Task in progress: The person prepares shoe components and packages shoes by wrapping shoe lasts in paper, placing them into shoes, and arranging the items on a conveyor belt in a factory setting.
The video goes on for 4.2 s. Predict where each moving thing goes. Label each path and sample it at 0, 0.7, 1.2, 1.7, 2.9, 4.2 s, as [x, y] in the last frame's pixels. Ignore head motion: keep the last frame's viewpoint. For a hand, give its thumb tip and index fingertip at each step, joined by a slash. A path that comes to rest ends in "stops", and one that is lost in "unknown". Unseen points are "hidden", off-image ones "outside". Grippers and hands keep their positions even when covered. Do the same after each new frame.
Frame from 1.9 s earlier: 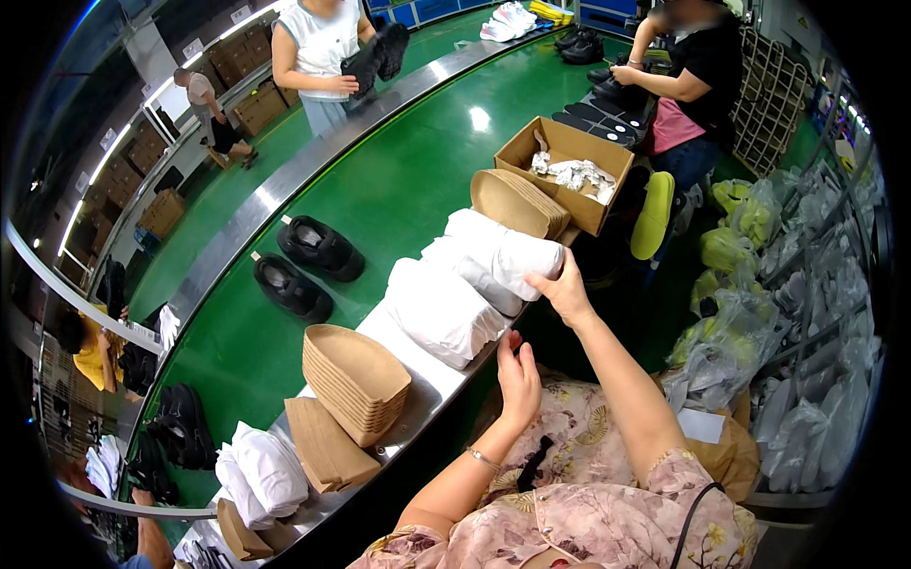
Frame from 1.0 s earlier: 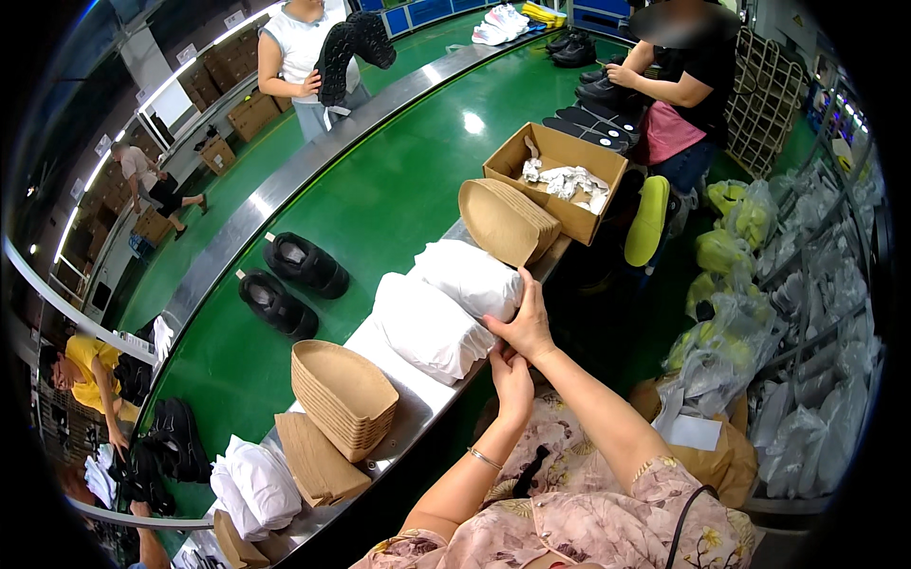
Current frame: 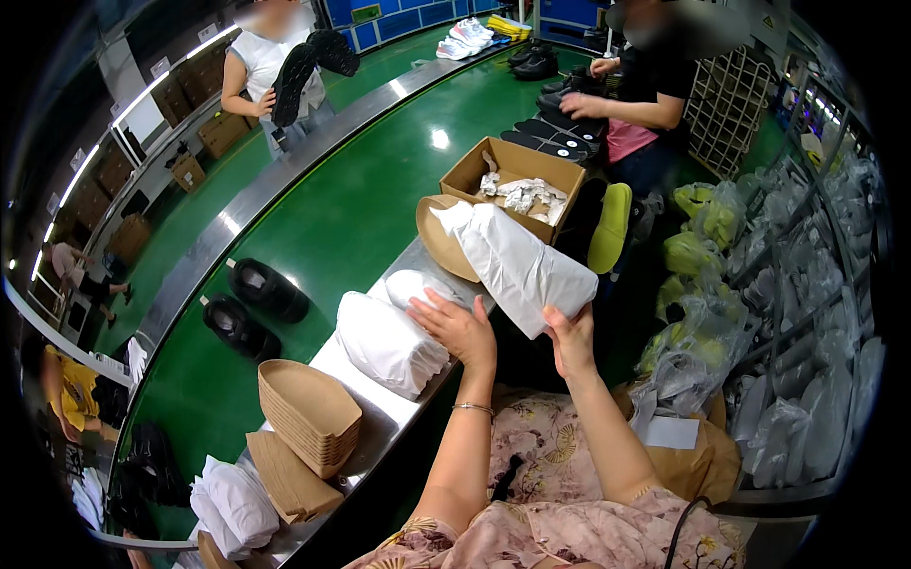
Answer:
white paper-wrapped shoe form: [518, 267] [569, 255] [433, 286] [430, 286] [411, 279] [411, 279]
white paper-wrapped shoe form: [417, 292] [490, 312] [346, 387] [354, 362] [486, 293] [430, 244]
left hand: [473, 302]/[428, 292] [524, 361]/[491, 343] [416, 438]/[335, 456] [419, 415]/[337, 420] [515, 386]/[453, 333] [388, 202]/[402, 213]
right hand: [547, 311]/[565, 281] [594, 307]/[608, 277] [454, 330]/[497, 282] [461, 326]/[494, 290] [516, 345]/[518, 292] [497, 241]/[466, 219]

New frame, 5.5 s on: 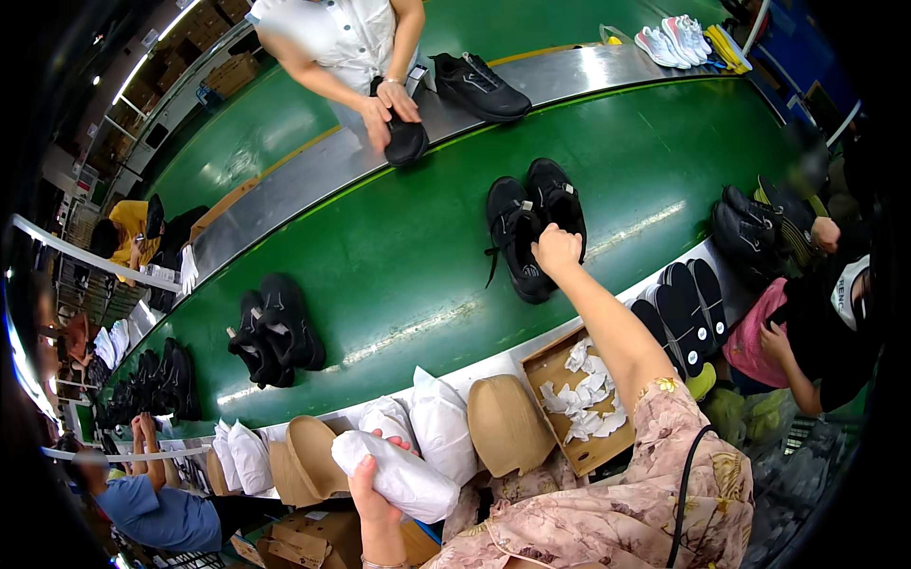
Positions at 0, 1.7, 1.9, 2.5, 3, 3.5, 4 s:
white paper-wrapped shoe form: [399, 477] [455, 409] [457, 410] [432, 440] stops
white paper-wrapped shoe form: [251, 458] [251, 458] [251, 458] [261, 447] [246, 443] [272, 422] [386, 372]
black sneaker: [557, 203] [527, 234] stops
black sneaker: [517, 239] [489, 250] stops
left hand: [366, 460]/[379, 434] [337, 512]/[327, 503] [310, 513]/[303, 508] [272, 470]/[261, 472] [261, 481]/[248, 475] [224, 440]/[266, 401] [357, 368]/[386, 346]
right hand: [537, 246]/[555, 236] [463, 460]/[487, 437] [471, 461]/[494, 433] [357, 470]/[347, 455] [259, 461]/[261, 449] [291, 418]/[285, 419] [438, 371]/[435, 365]

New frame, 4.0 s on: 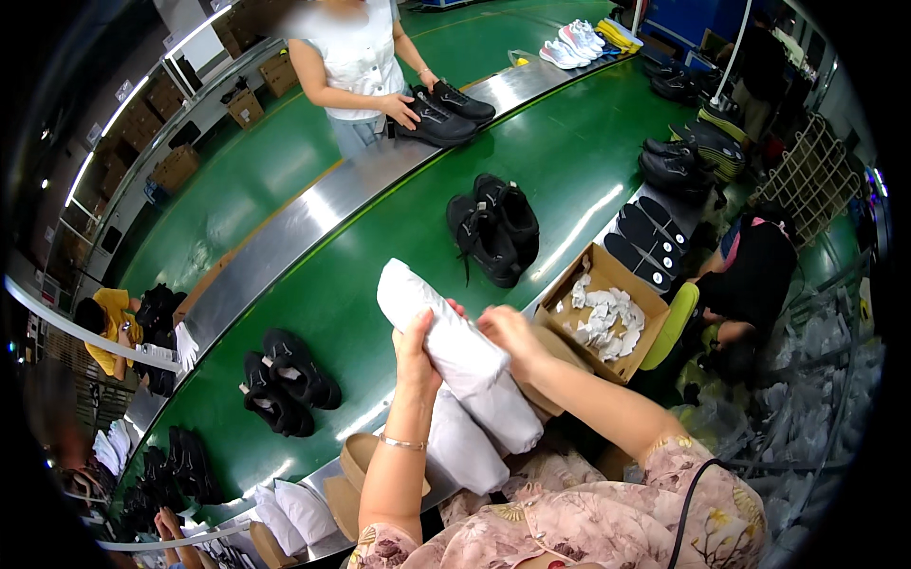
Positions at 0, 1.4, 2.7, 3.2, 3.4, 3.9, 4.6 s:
white paper-wrapped shoe form: [443, 329] [509, 209] hidden hidden hidden hidden hidden
white paper-wrapped shoe form: [278, 521] [278, 521] [278, 521] [278, 521] [284, 518] [267, 487] [386, 419]
black sneaker: [510, 218] [497, 209] [484, 212] [482, 229] stops
left hand: [428, 312]/[440, 300] [504, 196]/[499, 196] [432, 297]/[403, 263] [305, 543]/[293, 556] [311, 536]/[301, 541] [310, 521]/[286, 526] [344, 412]/[368, 375]
right hand: [484, 315]/[476, 319] [517, 220]/[523, 208] [499, 244]/[490, 239] [365, 431]/[363, 426] [354, 435]/[353, 431] [294, 485]/[296, 477] [408, 409]/[394, 423]

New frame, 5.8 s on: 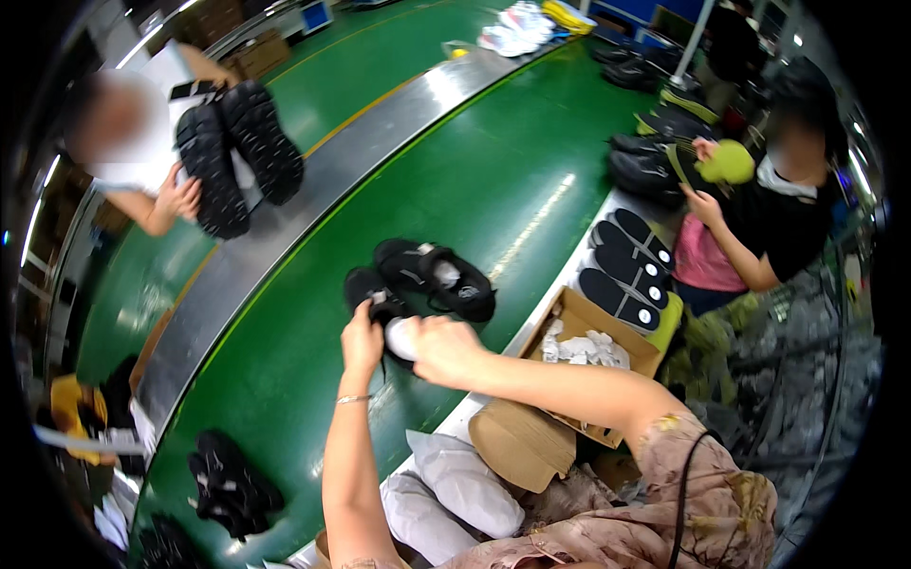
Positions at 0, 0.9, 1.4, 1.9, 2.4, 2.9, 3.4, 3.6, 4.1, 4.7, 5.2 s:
white paper-wrapped shoe form: [403, 337] [387, 330] [391, 335] [386, 336] [380, 337] stops
black sneaker: [377, 306] [372, 305] [372, 315] [365, 314] [364, 312] [379, 335] stops
left hand: [374, 323]/[370, 300] [376, 316]/[369, 308] [376, 318]/[370, 312] [377, 317]/[368, 309] [371, 318]/[364, 314] [369, 330]/[341, 312] [358, 452]/[339, 427] [396, 489]/[388, 467] outside outside outside
right hand: [426, 359]/[423, 329] [393, 349]/[397, 324] [395, 352]/[395, 320] [394, 339]/[389, 325] [377, 336]/[383, 323] [449, 366]/[442, 338] [563, 477]/[557, 473] [548, 500]/[542, 496] unknown

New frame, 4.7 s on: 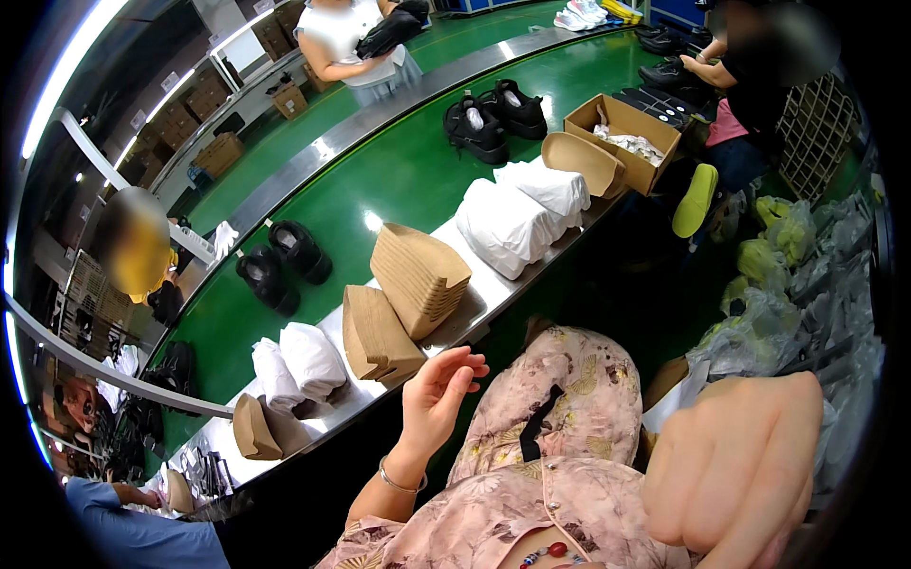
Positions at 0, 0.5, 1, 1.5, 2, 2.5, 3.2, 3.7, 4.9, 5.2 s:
brown cardboard shoe form: [377, 336] [377, 336] [364, 324] [337, 324] [269, 346] [545, 349] [577, 364] [585, 361] [559, 311] [553, 309]
white wrapping paper sheet: hidden hidden hidden hidden hidden [693, 384] [660, 411] [689, 395] [604, 372] [585, 360]
left hand: [468, 372]/[469, 351] [342, 343]/[344, 339] [350, 313]/[362, 318] [333, 315]/[345, 325] [233, 388]/[238, 369] [514, 343]/[530, 340] [570, 337]/[576, 344] [582, 339]/[585, 346] [556, 339]/[565, 329] [553, 341]/[562, 331]
right hand: outside [435, 315]/[433, 326] [366, 338]/[357, 313] [365, 332]/[360, 309] [351, 310]/[352, 291] [538, 400]/[578, 339] [677, 388]/[676, 393] [684, 388]/[683, 384] [583, 348]/[582, 333] [575, 338]/[580, 319]

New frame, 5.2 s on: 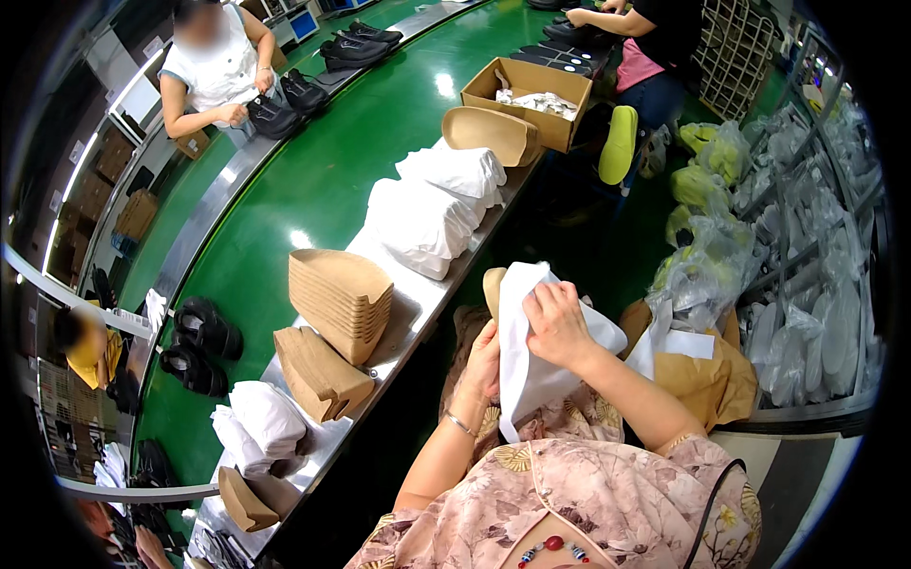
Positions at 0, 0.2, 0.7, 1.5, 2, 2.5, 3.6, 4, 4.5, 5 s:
white wrapping paper sheet: [544, 349] [546, 352] [533, 355] [580, 327] [545, 318] [515, 310] [495, 337] [493, 344] [466, 314] [452, 309]
left hand: [505, 329]/[511, 316] [504, 326]/[514, 315] [510, 337]/[515, 323] [521, 324]/[509, 287] [465, 309]/[460, 302] [506, 327]/[491, 302] [492, 369]/[512, 298] [497, 385]/[517, 303] [495, 360]/[478, 298] [500, 344]/[493, 297]
right hand: [527, 322]/[527, 302] [520, 313]/[520, 296] [501, 310]/[503, 266] [508, 334]/[517, 266] [507, 330]/[527, 258] [501, 306]/[528, 247] [526, 314]/[500, 322] [538, 312]/[513, 311] [536, 407]/[525, 299] [540, 353]/[554, 282]

